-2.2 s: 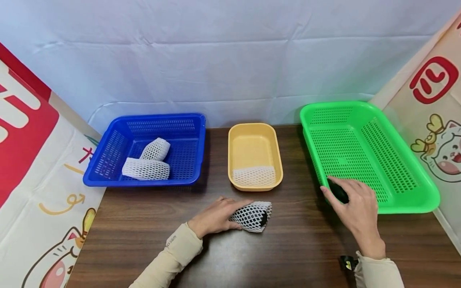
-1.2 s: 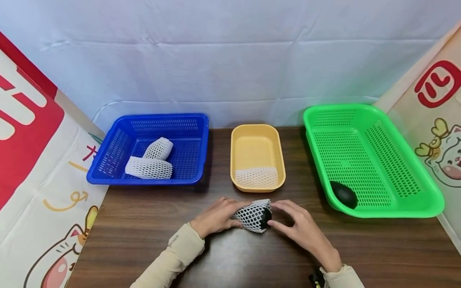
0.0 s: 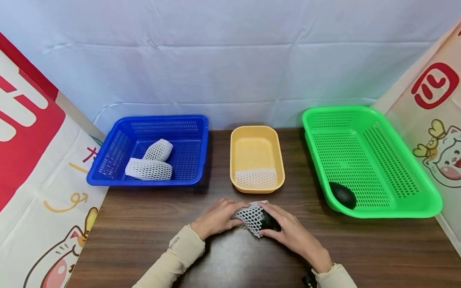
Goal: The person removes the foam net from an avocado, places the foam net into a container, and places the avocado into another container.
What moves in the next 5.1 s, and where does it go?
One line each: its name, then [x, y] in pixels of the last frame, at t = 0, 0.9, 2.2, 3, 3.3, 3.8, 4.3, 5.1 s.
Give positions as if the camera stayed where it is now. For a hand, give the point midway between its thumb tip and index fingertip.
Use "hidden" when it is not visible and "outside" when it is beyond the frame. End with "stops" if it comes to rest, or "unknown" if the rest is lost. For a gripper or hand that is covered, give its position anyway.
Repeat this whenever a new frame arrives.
dark green avocado: [264, 219] [276, 210] [347, 182] [368, 187] [360, 185] stops
white foam net: [249, 218] [245, 205] [255, 169] [260, 158] [259, 153] [261, 160] [259, 161] [256, 157]
left hand: [252, 214] [244, 201] [251, 168] [254, 154] [254, 151] [261, 159] stops
right hand: [264, 217] [279, 208] [353, 182] [377, 187] [372, 187] [369, 187] stops

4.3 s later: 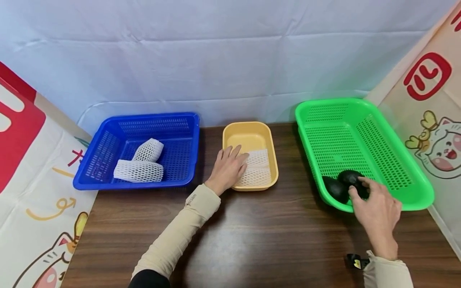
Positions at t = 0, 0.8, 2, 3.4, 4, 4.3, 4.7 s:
left hand: [252, 158] [253, 158] [223, 152] [166, 163] [162, 169] stops
right hand: [361, 182] [360, 181] [322, 179] stops

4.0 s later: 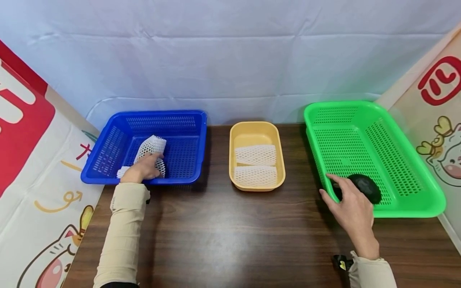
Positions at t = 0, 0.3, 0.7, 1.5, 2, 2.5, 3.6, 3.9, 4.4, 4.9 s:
white foam net: [142, 170] [142, 170] [144, 170] [147, 168] [142, 169] [142, 170] [152, 156] [163, 157] [191, 167] [223, 190]
dark green avocado: hidden hidden hidden hidden hidden hidden [160, 154] [171, 157] [200, 167] [230, 192]
left hand: [168, 166] [168, 167] [170, 168] [174, 169] [170, 165] [163, 170] [173, 152] [183, 156] [213, 167] [242, 192]

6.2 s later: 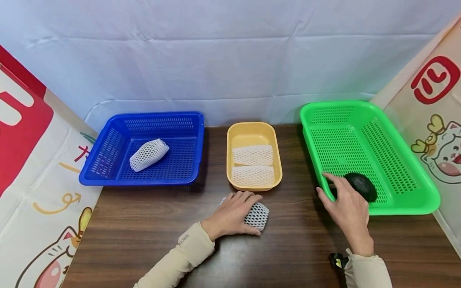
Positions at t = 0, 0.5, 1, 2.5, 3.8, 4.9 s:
white foam net: [247, 214] [248, 216] [248, 215] [248, 211] [247, 211] [240, 178]
dark green avocado: [252, 214] [249, 216] [250, 215] [255, 211] [262, 213] [288, 192]
left hand: [266, 215] [250, 215] [250, 213] [248, 214] [244, 212] [237, 179]
right hand: [325, 182] [325, 181] [324, 182] [266, 212] [263, 212] [296, 190]

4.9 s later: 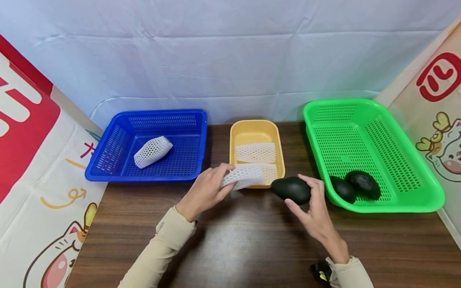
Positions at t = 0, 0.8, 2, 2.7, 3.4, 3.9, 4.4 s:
white foam net: [243, 175] [251, 143] [259, 136] [257, 133] stops
dark green avocado: [291, 190] [369, 171] [389, 182] [386, 186] [386, 187] [389, 191] [389, 191]
left hand: [240, 176] [245, 142] [256, 135] [257, 137] [258, 140] [250, 141] [229, 139]
right hand: [299, 188] [375, 170] [397, 178] [391, 183] [394, 179] [356, 166] [316, 173]

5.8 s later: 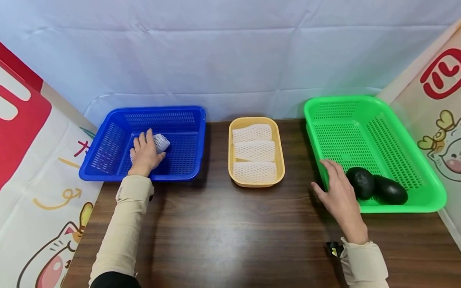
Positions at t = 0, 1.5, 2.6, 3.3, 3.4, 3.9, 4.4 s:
avocado in white foam net: [151, 148] [161, 150] [191, 145] [236, 177] [240, 183] [256, 204] [257, 210]
left hand: [163, 141] [167, 151] [195, 146] [238, 177] [242, 182] [258, 203] [261, 209]

